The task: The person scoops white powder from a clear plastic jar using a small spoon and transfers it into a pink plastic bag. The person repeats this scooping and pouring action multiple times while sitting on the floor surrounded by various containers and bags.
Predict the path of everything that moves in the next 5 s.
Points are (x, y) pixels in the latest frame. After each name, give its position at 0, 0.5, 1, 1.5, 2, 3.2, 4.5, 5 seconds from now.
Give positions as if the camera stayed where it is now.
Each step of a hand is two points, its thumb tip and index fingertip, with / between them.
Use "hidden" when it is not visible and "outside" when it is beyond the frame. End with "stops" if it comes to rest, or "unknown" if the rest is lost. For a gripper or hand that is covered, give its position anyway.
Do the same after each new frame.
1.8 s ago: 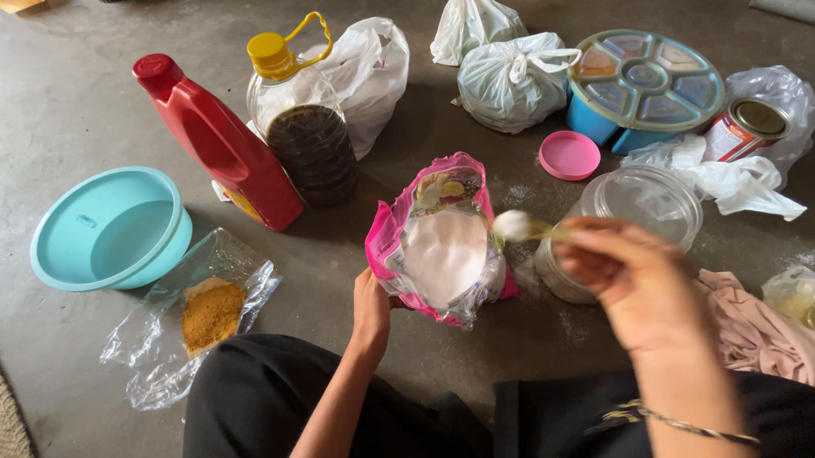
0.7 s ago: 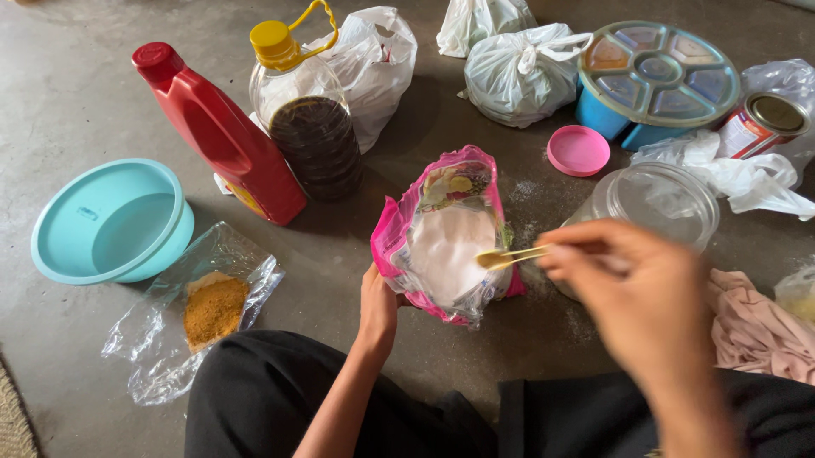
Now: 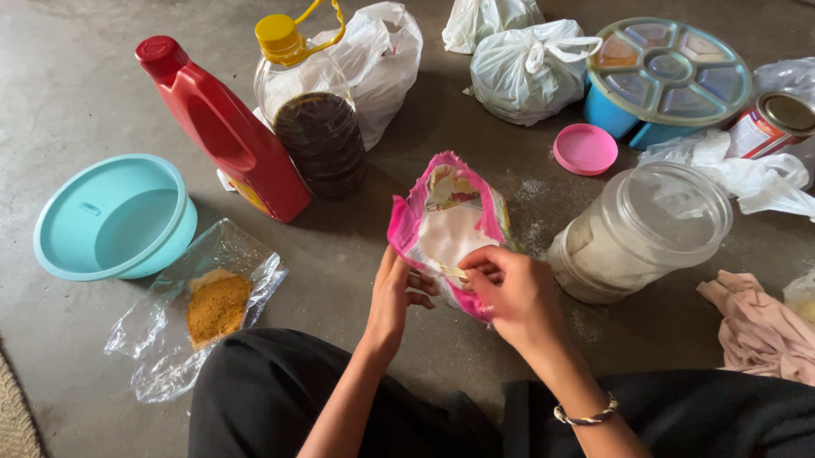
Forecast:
small yellow plastic spoon: (455, 272) (545, 243) (678, 216) (597, 230) (456, 279) (699, 203) (476, 280) (629, 217)
left hand: (406, 252)/(418, 240) (388, 251)/(400, 238) (390, 253)/(404, 242) (394, 252)/(407, 241) (404, 256)/(414, 240) (388, 252)/(399, 238) (387, 250)/(411, 247) (391, 250)/(410, 244)
right hand: (468, 272)/(464, 265) (596, 245)/(579, 236) (719, 225)/(723, 211) (658, 228)/(654, 210) (475, 278)/(468, 271) (735, 213)/(734, 209) (500, 272)/(494, 262) (689, 232)/(681, 223)

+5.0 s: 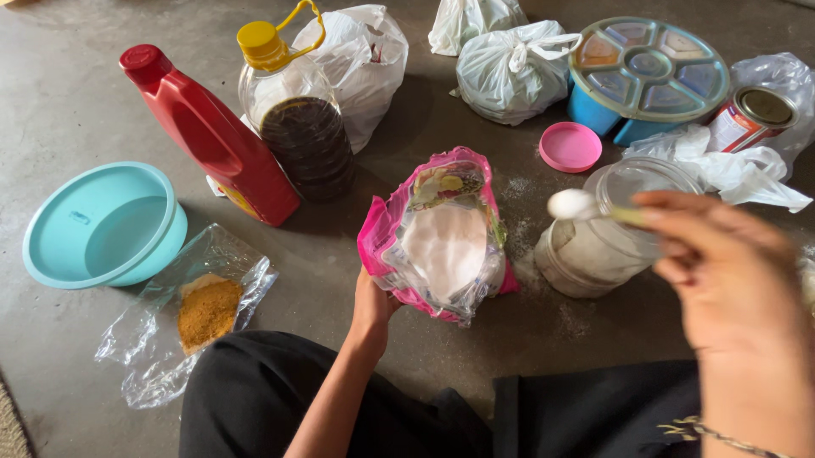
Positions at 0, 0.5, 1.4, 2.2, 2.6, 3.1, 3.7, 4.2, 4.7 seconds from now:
small yellow plastic spoon: (609, 211) (690, 189) (458, 283) (567, 223) (665, 197) (575, 203) (513, 244) (477, 268) (684, 172)
right hand: (666, 224)/(659, 215) (723, 199)/(718, 181) (467, 275)/(461, 268) (619, 230)/(610, 223) (705, 199)/(708, 194) (636, 205)/(634, 191) (467, 277)/(452, 263) (510, 260)/(499, 251) (735, 191)/(739, 174)

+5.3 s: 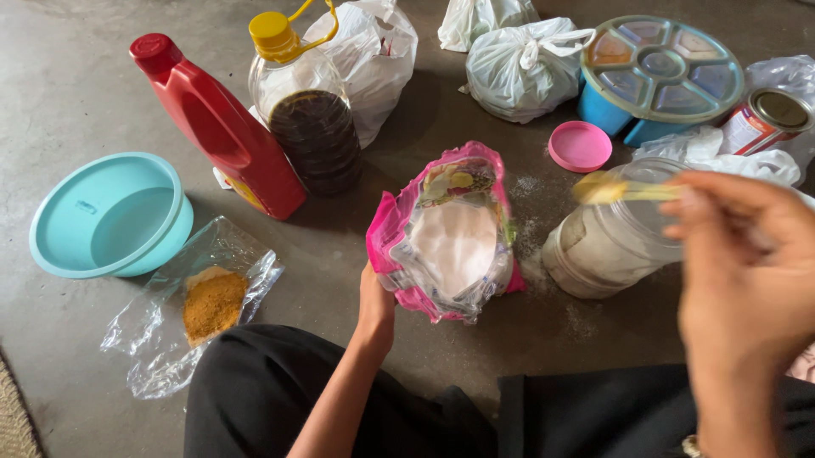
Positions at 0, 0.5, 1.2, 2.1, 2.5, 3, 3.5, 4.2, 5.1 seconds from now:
small yellow plastic spoon: (630, 192) (453, 232) (473, 270) (696, 190) (670, 194) (441, 251) (449, 277) (688, 178) (451, 258)
left hand: (387, 253)/(403, 247) (388, 252)/(403, 242) (389, 251)/(411, 249) (388, 253)/(412, 249) (388, 253)/(413, 249) (387, 256)/(411, 264) (385, 253)/(409, 269) (383, 252)/(396, 248) (390, 257)/(407, 255)
right hand: (687, 190)/(689, 179) (475, 247)/(463, 235) (506, 262)/(498, 252) (735, 202)/(734, 194) (728, 200)/(730, 186) (459, 257)/(454, 244) (472, 273)/(465, 262) (736, 197)/(733, 182) (474, 258)/(468, 242)

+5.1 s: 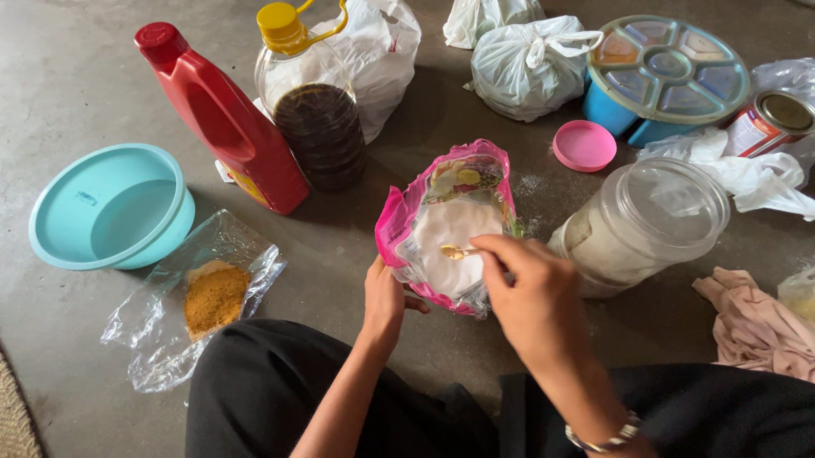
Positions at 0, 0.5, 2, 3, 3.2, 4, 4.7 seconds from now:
small yellow plastic spoon: (463, 252) hidden (670, 193) (467, 277) (480, 272) (695, 174) (470, 244)
left hand: (398, 251)/(415, 250) (409, 249)/(429, 249) (393, 249)/(413, 248) (399, 253)/(419, 266) (397, 253)/(416, 264) (396, 256)/(415, 269) (401, 253)/(422, 262)
right hand: (487, 252)/(481, 236) (458, 275)/(452, 265) (734, 202)/(729, 193) (485, 268)/(473, 263) (511, 264)/(498, 255) (748, 205)/(730, 190) (497, 256)/(486, 241)

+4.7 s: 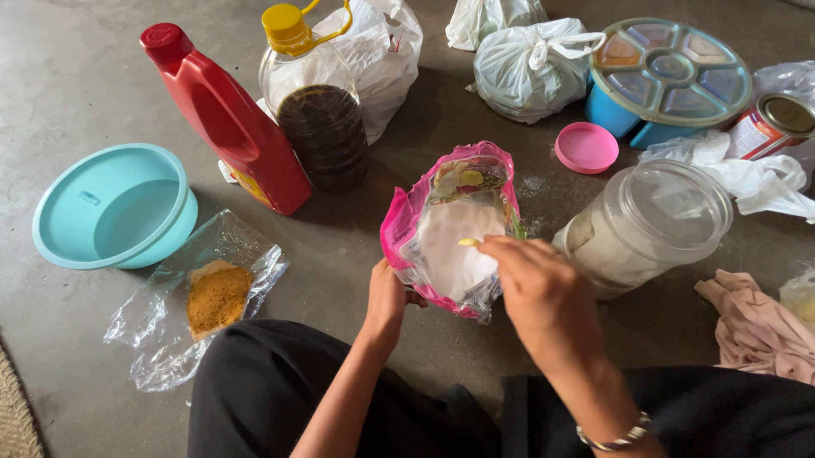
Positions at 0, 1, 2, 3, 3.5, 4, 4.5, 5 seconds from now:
small yellow plastic spoon: (472, 243) (647, 203) (481, 258) (565, 229) (691, 201) (562, 220) (477, 249) (474, 277)
left hand: (402, 253)/(423, 262) (402, 247)/(425, 244) (402, 248)/(431, 250) (395, 246)/(422, 243) (395, 245)/(417, 240) (398, 248)/(420, 241) (398, 248)/(420, 241) (402, 247)/(426, 246)
right hand: (500, 255)/(488, 240) (700, 212)/(690, 199) (504, 259)/(494, 246) (619, 232)/(608, 219) (714, 206)/(717, 200) (605, 225)/(600, 209) (496, 257)/(487, 244) (492, 270)/(489, 260)

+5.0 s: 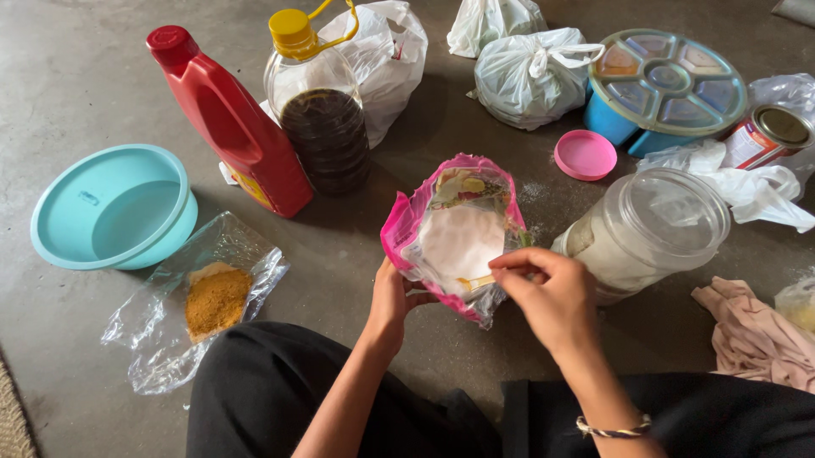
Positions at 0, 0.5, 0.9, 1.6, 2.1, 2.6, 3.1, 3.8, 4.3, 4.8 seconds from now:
small yellow plastic spoon: (479, 281) (643, 204) (687, 203) (476, 251) (471, 278) (667, 192) (680, 189) (446, 259) (473, 277) (474, 286)
right hand: (497, 274)/(494, 265) (693, 219)/(693, 205) (722, 218)/(718, 209) (494, 258)/(490, 248) (493, 271)/(490, 263) (717, 209)/(717, 200) (718, 222)/(726, 215) (471, 271)/(467, 269) (484, 269)/(487, 269) (496, 279)/(495, 272)

